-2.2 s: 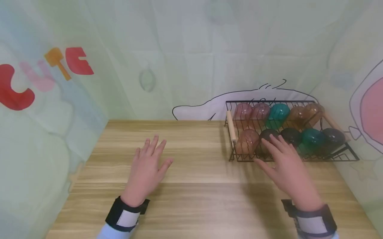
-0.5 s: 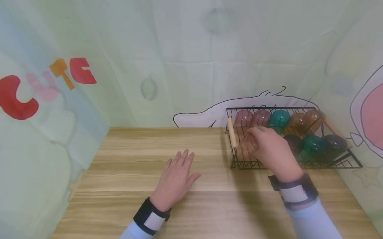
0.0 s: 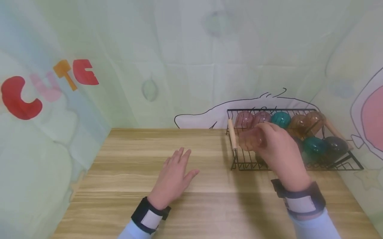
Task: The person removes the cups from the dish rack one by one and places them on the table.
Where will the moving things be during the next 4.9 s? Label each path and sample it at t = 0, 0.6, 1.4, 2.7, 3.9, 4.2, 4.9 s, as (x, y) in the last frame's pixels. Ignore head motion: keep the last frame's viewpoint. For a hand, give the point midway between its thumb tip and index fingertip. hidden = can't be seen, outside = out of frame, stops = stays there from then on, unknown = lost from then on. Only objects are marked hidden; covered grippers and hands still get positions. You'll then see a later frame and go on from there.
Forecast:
translucent amber-pink cup: (251, 139) (230, 138) (213, 143) (210, 144) (145, 135) (133, 138) (126, 140)
left hand: (187, 159) (183, 154) (185, 144) (192, 140) (136, 133) (125, 136) (118, 137)
right hand: (247, 138) (227, 140) (213, 149) (207, 150) (231, 154) (234, 154) (235, 154)

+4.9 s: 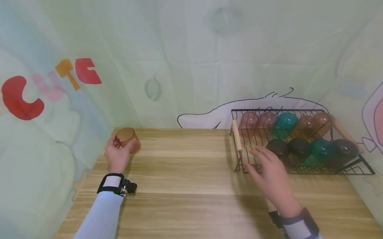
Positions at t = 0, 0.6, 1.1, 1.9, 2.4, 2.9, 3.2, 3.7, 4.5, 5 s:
smoky dark gray cup: (277, 150) (277, 150) (277, 150) (277, 150) (273, 155) (271, 157) (271, 157) (270, 149) (241, 140) (223, 147)
left hand: (120, 137) (118, 138) (129, 132) (179, 149) (193, 159) (196, 161) (195, 163) (196, 163) (187, 146) (191, 144)
right hand: (239, 157) (239, 156) (246, 151) (255, 146) (257, 150) (260, 148) (259, 147) (262, 142) (238, 137) (222, 148)

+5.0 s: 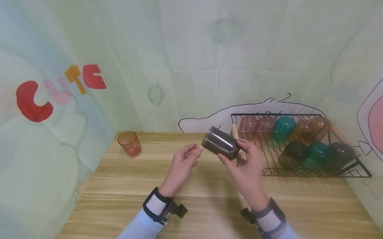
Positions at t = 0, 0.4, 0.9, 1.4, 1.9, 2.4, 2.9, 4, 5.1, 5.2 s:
smoky dark gray cup: (221, 143) (216, 147) (214, 148) (213, 148) (209, 146) (198, 142) (180, 137) (157, 142) (153, 141) (154, 141)
left hand: (192, 145) (195, 144) (196, 144) (195, 144) (193, 143) (184, 138) (167, 135) (149, 139) (146, 139) (146, 139)
right hand: (221, 149) (215, 154) (214, 155) (213, 156) (211, 157) (222, 152) (237, 151) (242, 154) (248, 171) (249, 172)

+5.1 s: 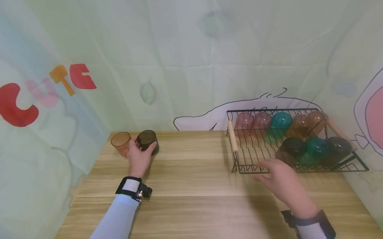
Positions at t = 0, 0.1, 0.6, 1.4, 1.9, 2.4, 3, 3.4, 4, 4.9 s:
smoky dark gray cup: (291, 151) (291, 151) (291, 151) (291, 151) (291, 151) (285, 152) (284, 150) (282, 151) (274, 143) (249, 133)
left hand: (141, 139) (140, 139) (140, 139) (142, 140) (174, 145) (195, 158) (199, 163) (199, 164) (196, 162) (188, 149)
right hand: (245, 169) (246, 171) (248, 173) (248, 173) (249, 166) (268, 146) (274, 144) (273, 145) (267, 141) (244, 137)

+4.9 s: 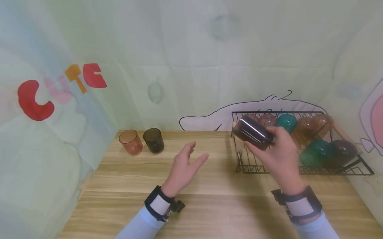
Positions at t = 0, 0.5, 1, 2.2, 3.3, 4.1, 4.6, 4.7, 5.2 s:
smoky dark gray cup: (254, 133) (233, 138) (222, 144) (216, 147) (189, 135) (179, 140) (175, 140) stops
left hand: (194, 147) (197, 142) (200, 139) (201, 141) (177, 132) (172, 136) (169, 137) stops
right hand: (248, 136) (229, 144) (218, 149) (214, 153) (238, 167) (242, 169) (243, 170) stops

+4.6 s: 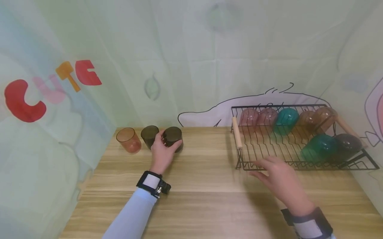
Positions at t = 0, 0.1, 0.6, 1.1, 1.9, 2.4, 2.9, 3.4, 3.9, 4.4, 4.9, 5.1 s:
translucent teal cup: (318, 148) (318, 148) (318, 148) (318, 148) (318, 148) (318, 148) (318, 148) (312, 148) (310, 148) (308, 151) (300, 141) (291, 140)
left hand: (166, 135) (166, 135) (164, 136) (163, 137) (166, 135) (183, 140) (197, 151) (199, 160) (199, 166) (197, 167) (193, 158) (191, 154)
right hand: (243, 167) (243, 168) (244, 170) (245, 170) (248, 165) (273, 144) (292, 136) (299, 135) (297, 140) (301, 143) (291, 132) (282, 129)

